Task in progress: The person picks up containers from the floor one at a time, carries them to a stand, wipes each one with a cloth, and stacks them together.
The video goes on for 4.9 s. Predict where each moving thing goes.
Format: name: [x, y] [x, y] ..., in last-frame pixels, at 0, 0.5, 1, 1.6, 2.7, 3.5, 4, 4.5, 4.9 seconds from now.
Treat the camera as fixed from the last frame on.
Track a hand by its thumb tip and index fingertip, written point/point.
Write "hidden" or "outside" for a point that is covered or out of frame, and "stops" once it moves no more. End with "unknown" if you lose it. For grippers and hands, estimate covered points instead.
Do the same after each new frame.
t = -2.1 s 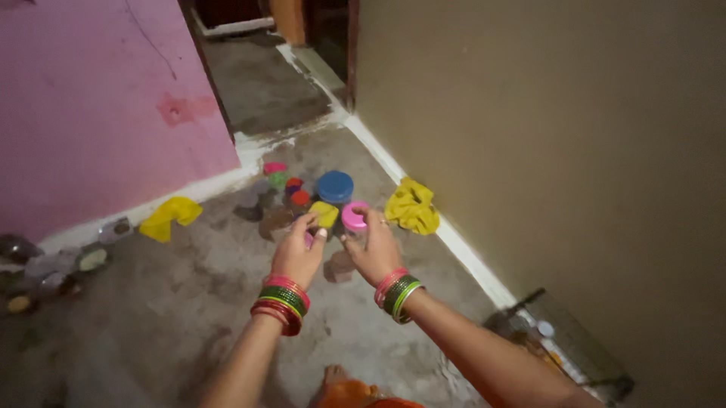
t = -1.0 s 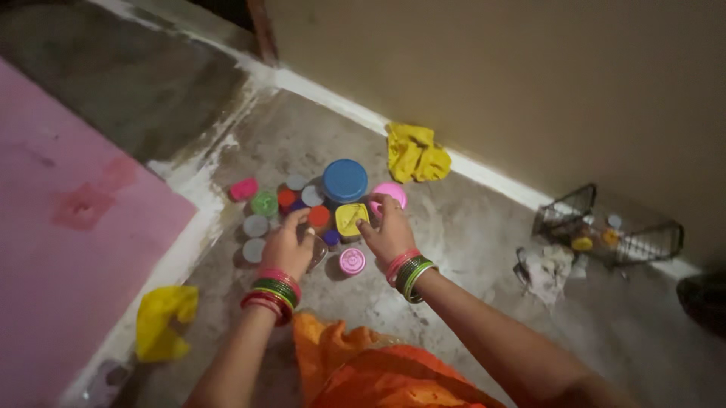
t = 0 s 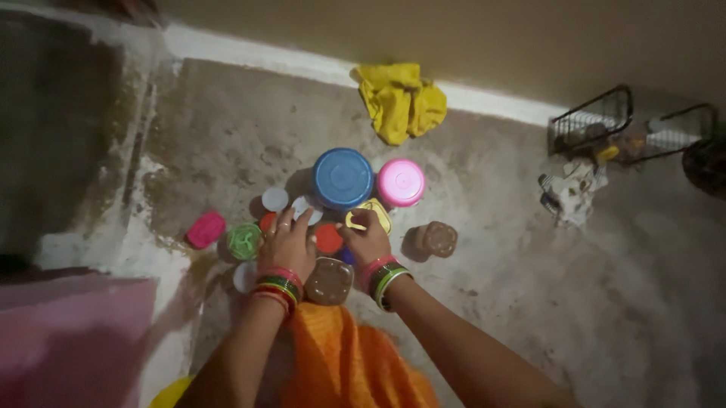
clear flowered container with blue lid: [343, 180] [343, 180] [368, 167] [359, 174] outside outside outside outside outside
left hand: [313, 239]/[309, 210] [329, 217]/[328, 189] [332, 213]/[335, 194] [335, 208]/[321, 170] outside/[574, 335] outside outside outside outside
right hand: [339, 226]/[354, 213] [348, 198]/[340, 214] [364, 178]/[342, 191] [379, 194]/[376, 200] outside outside outside outside outside

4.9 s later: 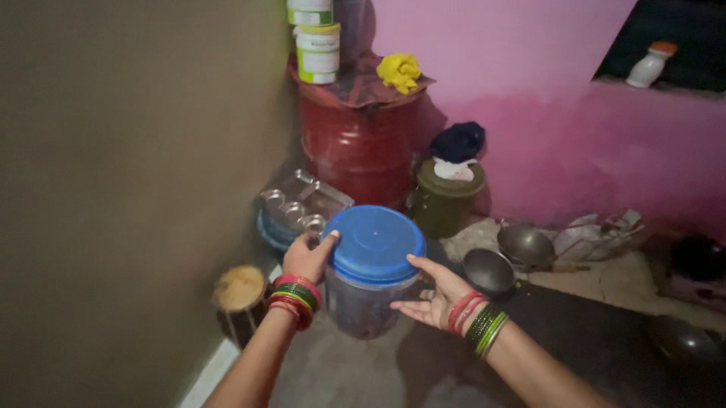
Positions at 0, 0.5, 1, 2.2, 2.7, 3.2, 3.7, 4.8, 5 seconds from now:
clear flowered container with blue lid: [370, 269] [383, 155] [370, 58] [326, 51] stops
yellow cloth: [399, 73] [399, 73] [399, 73] [399, 73] [390, 91] [379, 92] [360, 47] [322, 66] [324, 52]
left hand: [336, 232]/[317, 237] [354, 118]/[343, 128] [362, 21]/[335, 17] [385, 14]/[386, 3] [390, 65]/[383, 54] [393, 40]/[382, 40] outside [288, 24]/[287, 25] [295, 21]/[288, 22]
right hand: [411, 256]/[415, 274] [419, 132]/[414, 153] [408, 33]/[405, 54] [375, 43]/[371, 45] [405, 66]/[407, 42] [397, 46]/[396, 40] outside [349, 20]/[330, 7] [343, 6]/outside

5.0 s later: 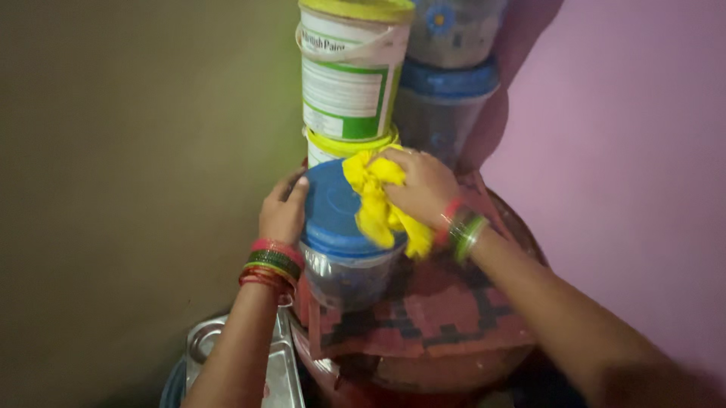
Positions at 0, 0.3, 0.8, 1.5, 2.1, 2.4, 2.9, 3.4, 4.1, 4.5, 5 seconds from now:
clear flowered container with blue lid: [352, 235] [354, 240] [345, 237] [344, 265] [389, 269] [378, 254] [382, 256] [414, 252] [422, 250] [409, 232] [456, 239]
yellow cloth: [382, 198] [324, 211] [425, 234] [331, 301] [408, 216] [419, 261] [455, 245] [448, 206] [462, 212] [488, 241] [517, 269]
left hand: [302, 179]/[303, 169] [293, 182]/[299, 169] [286, 189]/[293, 176] [301, 184]/[290, 201] [359, 205]/[340, 191] [372, 181]/[349, 179] [384, 188]/[336, 174] [414, 216]/[392, 170] [419, 207]/[402, 167] [430, 179]/[405, 155] [493, 168]/[468, 168]
right hand: [386, 187]/[372, 164] [319, 192]/[301, 159] [428, 212]/[430, 199] [322, 321]/[306, 278] [396, 206]/[399, 171] [413, 268]/[416, 230] [444, 225]/[447, 207] [421, 171]/[410, 169] [441, 183]/[430, 175] [445, 237]/[461, 207] [507, 249]/[500, 245]

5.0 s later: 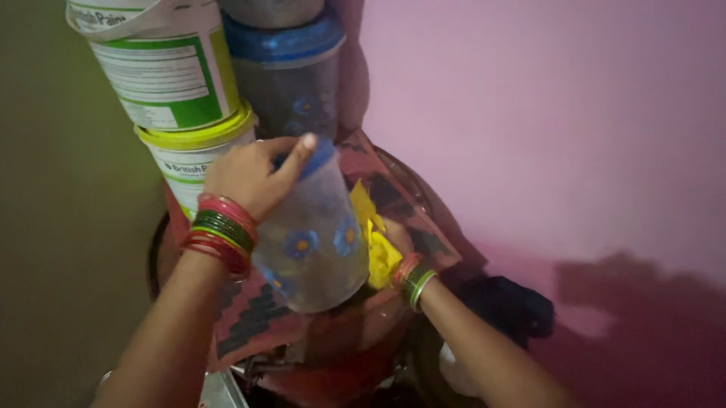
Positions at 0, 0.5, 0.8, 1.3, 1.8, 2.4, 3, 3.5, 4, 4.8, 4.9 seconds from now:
clear flowered container with blue lid: [306, 227] [335, 241] [345, 233] [317, 228] [299, 233] [331, 157] [344, 162] [339, 163] [346, 158] [346, 158] hidden
yellow cloth: [375, 238] [377, 222] [387, 178] [387, 252] [398, 255] stops
left hand: [307, 146]/[294, 151] [321, 147]/[307, 133] [340, 155]/[327, 135] [287, 157]/[280, 170] [248, 171]/[253, 174] [290, 114]/[290, 115] [309, 120]/[307, 124] [301, 127]/[299, 134] [284, 150]/[276, 142] outside outside
right hand: [375, 220]/[371, 218] [357, 201]/[353, 174] [371, 158]/[377, 140] [363, 239]/[366, 221] [350, 265]/[358, 198] [372, 166]/[386, 119] [363, 174]/[396, 122] [361, 177]/[398, 132] [341, 190]/[381, 149] outside outside

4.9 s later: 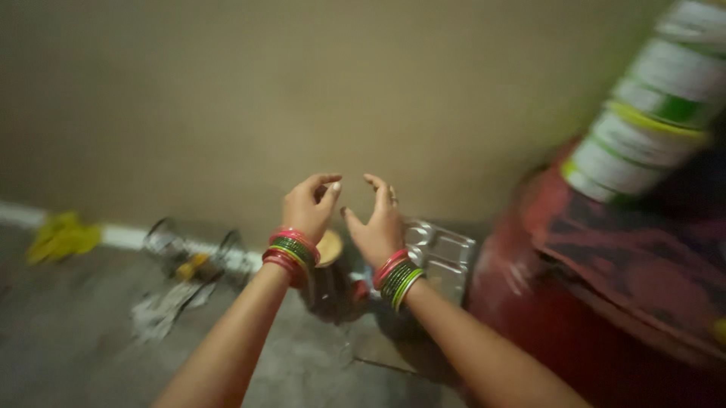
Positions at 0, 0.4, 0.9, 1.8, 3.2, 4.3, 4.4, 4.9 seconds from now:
printed container with round pink lid: hidden outside outside outside outside outside outside [31, 245]
left hand: [336, 184]/[337, 176] [169, 221]/[173, 211] outside outside outside [5, 256]/[24, 247] [8, 257]/[27, 247] [5, 252]/[20, 242]
right hand: [344, 209]/[369, 175] [183, 228]/[201, 192] outside/[5, 225] outside outside [58, 260]/[77, 277] [67, 267]/[84, 282] [53, 255]/[62, 262]

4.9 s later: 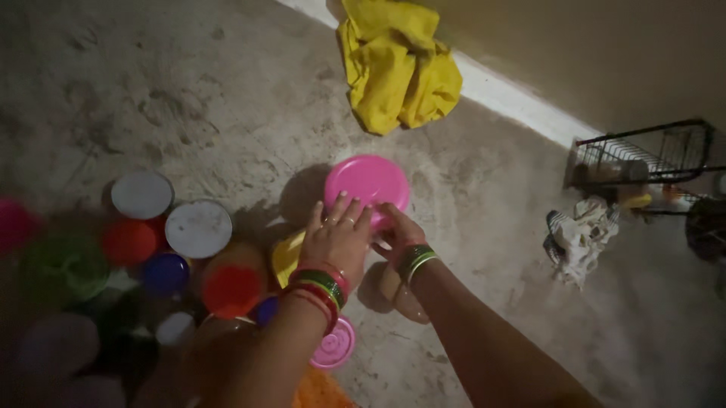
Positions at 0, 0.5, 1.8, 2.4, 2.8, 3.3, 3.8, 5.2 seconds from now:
printed container with round pink lid: [366, 197] [437, 244] hidden hidden hidden hidden hidden hidden
left hand: [364, 241]/[366, 205] [399, 256]/[399, 198] unknown
right hand: [383, 205]/[381, 209] [464, 251]/[447, 251] unknown

